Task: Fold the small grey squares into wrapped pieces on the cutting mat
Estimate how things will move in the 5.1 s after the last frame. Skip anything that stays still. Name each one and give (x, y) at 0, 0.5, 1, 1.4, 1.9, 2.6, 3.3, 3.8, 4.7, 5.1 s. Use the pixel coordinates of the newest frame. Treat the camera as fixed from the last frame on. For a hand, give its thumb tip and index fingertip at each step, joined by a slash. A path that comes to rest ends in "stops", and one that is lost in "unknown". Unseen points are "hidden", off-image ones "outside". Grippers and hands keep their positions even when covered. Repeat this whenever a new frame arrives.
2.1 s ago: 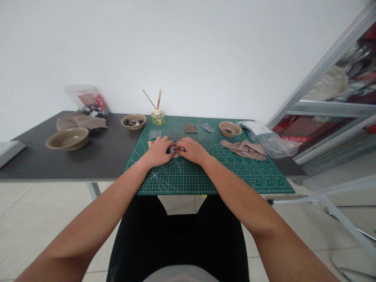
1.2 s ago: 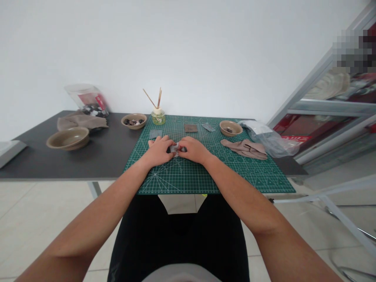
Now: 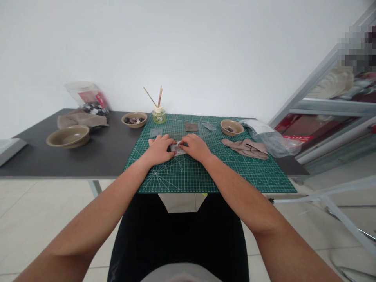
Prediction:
small grey square sheet: (177, 150) (176, 149) (175, 149) (176, 150) (176, 149) (176, 149) (176, 147) (177, 145) (175, 133) (175, 133)
left hand: (175, 152)/(176, 146) (175, 152)/(175, 146) (175, 152)/(175, 147) (175, 152)/(175, 147) (176, 152)/(175, 146) (175, 152)/(175, 146) (175, 152)/(176, 142) (177, 152)/(173, 141) (171, 140)/(168, 124) (158, 139)/(156, 130)
right hand: (180, 146)/(181, 147) (179, 150)/(181, 150) (177, 151)/(179, 151) (177, 149)/(179, 151) (177, 150)/(179, 151) (180, 150)/(182, 151) (177, 149)/(180, 150) (191, 130)/(193, 131) (189, 132)/(191, 132) (185, 139)/(184, 136)

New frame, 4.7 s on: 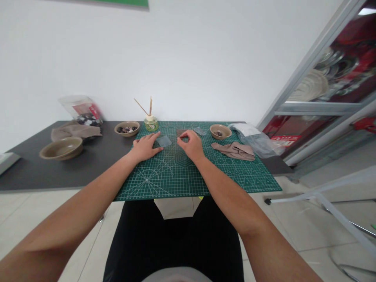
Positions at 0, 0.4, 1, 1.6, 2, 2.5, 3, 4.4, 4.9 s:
small grey square sheet: (149, 140) (149, 140) (146, 137) (168, 156) (171, 157) (166, 150) (168, 153) (175, 147) (170, 147)
left hand: (163, 147)/(160, 132) (150, 147)/(149, 137) (143, 139)/(143, 139) (167, 154)/(166, 152) (170, 157)/(170, 153) (168, 154)/(167, 148) (167, 153)/(169, 150) (163, 145)/(159, 143) (166, 148)/(162, 147)
right hand: (179, 138)/(181, 139) (177, 145)/(175, 142) (178, 144)/(177, 141) (177, 144)/(177, 140) (174, 149)/(173, 143) (167, 154)/(168, 149) (170, 153)/(169, 149) (171, 149)/(172, 150) (170, 149)/(162, 142)

